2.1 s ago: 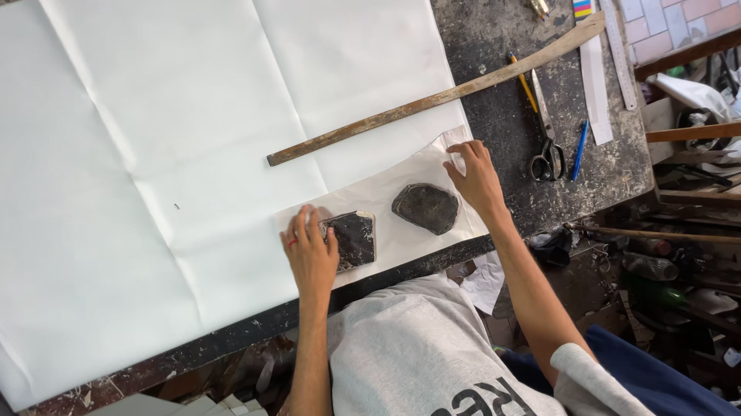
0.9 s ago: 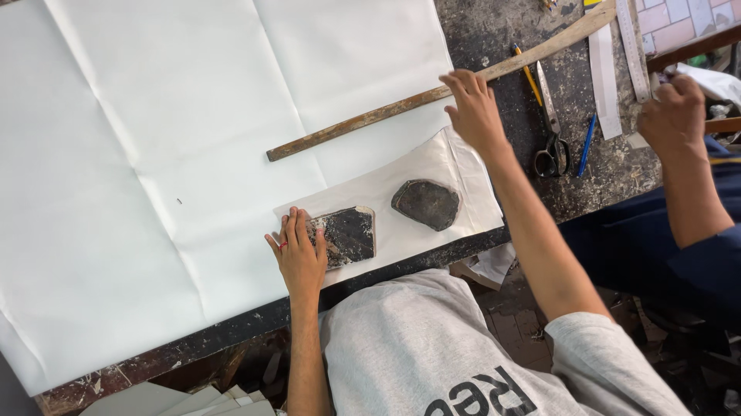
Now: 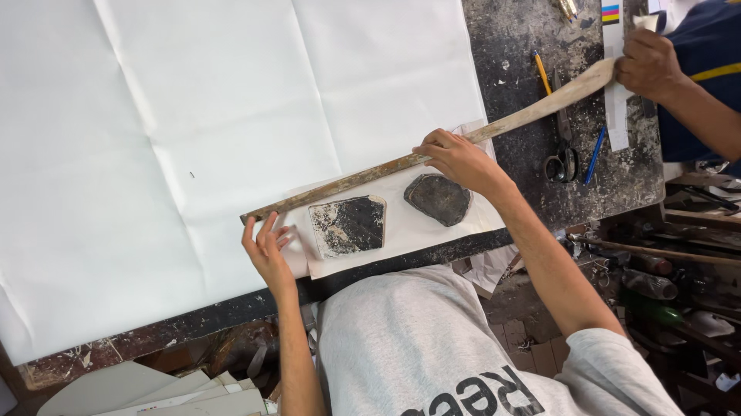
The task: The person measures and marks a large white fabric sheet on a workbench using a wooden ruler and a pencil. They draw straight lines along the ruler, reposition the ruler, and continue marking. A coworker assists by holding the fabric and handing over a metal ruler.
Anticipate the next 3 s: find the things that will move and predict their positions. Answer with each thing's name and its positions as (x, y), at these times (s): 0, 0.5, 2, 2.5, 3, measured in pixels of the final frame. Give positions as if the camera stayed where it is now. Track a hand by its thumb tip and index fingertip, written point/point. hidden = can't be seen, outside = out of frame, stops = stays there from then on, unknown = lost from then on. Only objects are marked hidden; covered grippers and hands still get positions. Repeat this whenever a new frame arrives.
long curved wooden ruler: (431, 154) (418, 161) (384, 154) (380, 147) (375, 139)
left hand: (269, 231)/(254, 218) (275, 216)/(263, 212) (251, 212)/(237, 202) unknown
right hand: (426, 166)/(419, 151) (431, 168)/(426, 152) (493, 186)/(510, 172) (498, 177)/(507, 170) (463, 326)/(469, 320)

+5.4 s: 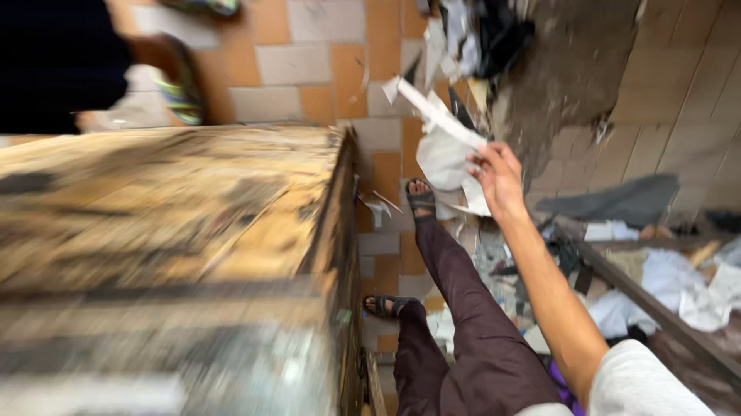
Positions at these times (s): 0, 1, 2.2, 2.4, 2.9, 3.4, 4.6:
white paper strip: (441, 116) outside stops
left hand: (310, 396)/(294, 384) outside outside outside outside outside outside
right hand: (484, 146)/(485, 144) outside/(289, 397) outside outside outside outside outside

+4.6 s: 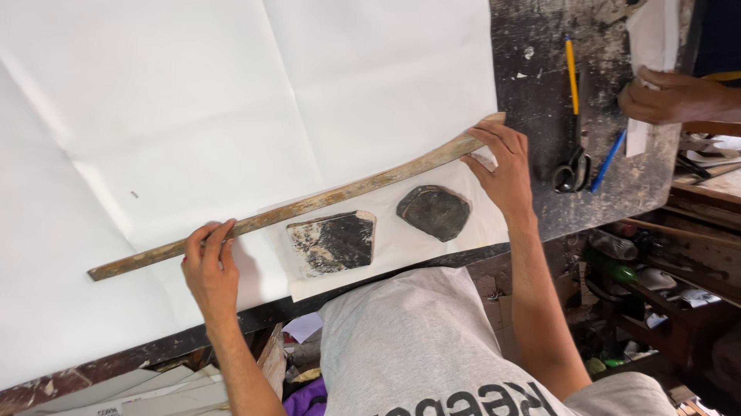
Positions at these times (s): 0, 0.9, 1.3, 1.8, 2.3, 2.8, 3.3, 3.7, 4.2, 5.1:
long curved wooden ruler: (303, 206) (309, 203) (304, 203) (294, 206) (292, 202) (280, 201) (300, 196) (315, 194) stops
yellow pencil: (572, 76) (572, 76) (572, 76) (572, 76) (572, 76) (572, 76) (562, 65) (383, 146) (376, 172) (502, 133)
left hand: (233, 239)/(233, 222) (231, 237)/(230, 221) (231, 235)/(229, 220) (233, 239)/(230, 220) (309, 196)/(227, 212) (310, 193)/(228, 211) (313, 190)/(236, 206) (318, 190)/(240, 210) (323, 194)/(243, 212) (293, 217)/(244, 213)
right hand: (463, 160)/(472, 132) (463, 160)/(472, 131) (464, 160)/(472, 132) (462, 160)/(471, 132) (459, 153)/(466, 129) (530, 97)/(534, 83) (556, 68)/(568, 58) (380, 152)/(370, 137) (361, 179)/(364, 169) (457, 152)/(490, 126)

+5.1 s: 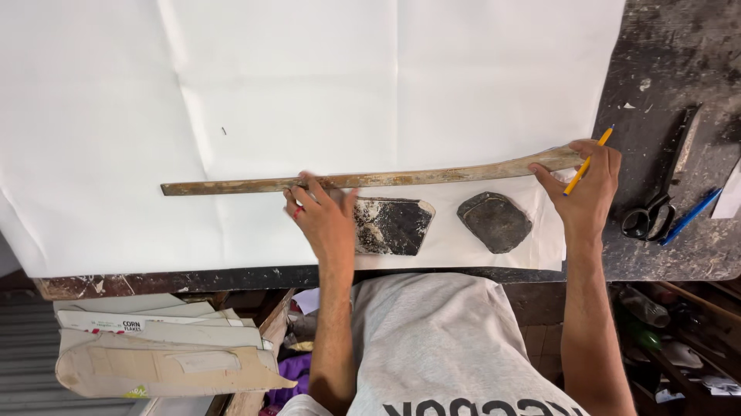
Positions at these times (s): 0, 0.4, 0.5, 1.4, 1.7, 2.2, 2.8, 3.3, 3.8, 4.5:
long curved wooden ruler: (380, 179) (374, 178) (376, 178) (382, 176) (380, 177) (348, 179) (353, 179) (347, 178) stops
left hand: (352, 191)/(307, 175) (315, 195)/(316, 175) (317, 195)/(317, 175) (320, 193)/(318, 172) (321, 192)/(318, 173) (367, 197)/(330, 180) (396, 185)/(332, 172) (395, 186)/(330, 173) (388, 187)/(324, 175) (386, 188)/(323, 178)

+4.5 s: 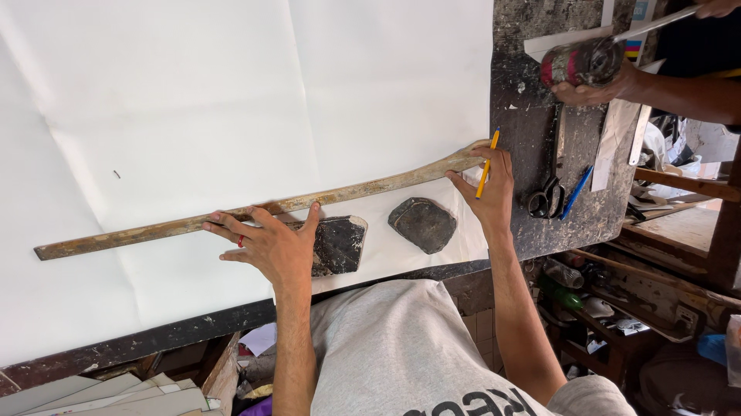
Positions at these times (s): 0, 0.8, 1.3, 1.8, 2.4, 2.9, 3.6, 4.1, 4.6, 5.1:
long curved wooden ruler: (271, 209) (301, 203) (298, 203) (271, 208) (286, 205) (302, 199) (305, 202) (298, 207) (290, 204) (284, 206)
yellow pencil: (487, 164) (489, 162) (489, 162) (487, 163) (488, 159) (348, 183) (310, 197) (296, 213) (311, 210) (352, 201)
left hand: (316, 209)/(247, 209) (320, 210)/(247, 210) (318, 209)/(238, 205) (323, 205)/(252, 208) (324, 203)/(246, 199) (325, 196)/(257, 202) (315, 202)/(254, 204) (310, 205)/(252, 203) (317, 200)/(249, 207) (331, 200)/(244, 209)
right hand: (447, 174)/(473, 153) (448, 174)/(474, 151) (447, 174)/(473, 151) (447, 174)/(472, 152) (450, 172)/(474, 147) (340, 183)/(332, 176) (305, 210)/(297, 199) (288, 220)/(283, 208) (303, 219)/(300, 206) (341, 206)/(340, 196)

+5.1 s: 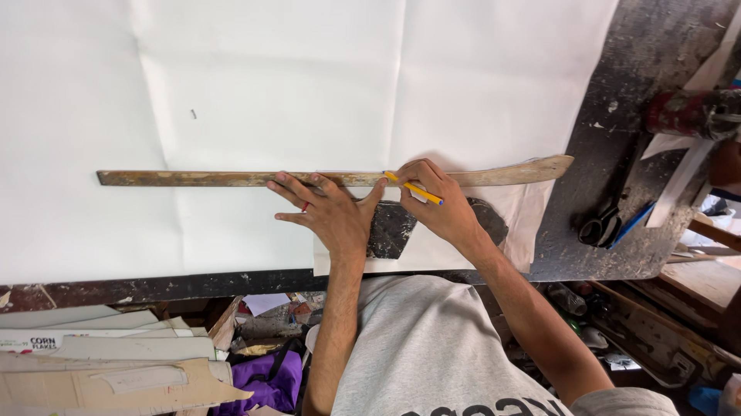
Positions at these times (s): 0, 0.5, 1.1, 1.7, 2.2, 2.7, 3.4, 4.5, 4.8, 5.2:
long curved wooden ruler: (340, 179) (331, 180) (339, 183) (330, 188) (323, 189) (316, 187) (330, 183) (328, 117) stops
yellow pencil: (413, 188) (463, 187) (430, 187) (403, 194) (462, 194) (517, 190) (558, 183) (517, 202) (512, 198) (499, 200)
left hand: (383, 182)/(306, 175) (381, 186)/(306, 178) (379, 187)/(311, 181) (376, 191)/(309, 179) (374, 194)/(308, 180) (371, 194)/(304, 177) (363, 194)/(297, 172) (322, 175)/(306, 152) stops
right hand: (400, 192)/(402, 181) (446, 188)/(451, 179) (415, 191)/(421, 181) (391, 199)/(394, 184) (448, 196)/(452, 183) (498, 188)/(508, 179) (513, 197)/(524, 167) (493, 189)/(502, 186) (485, 180)/(494, 179) (480, 179)/(488, 180)

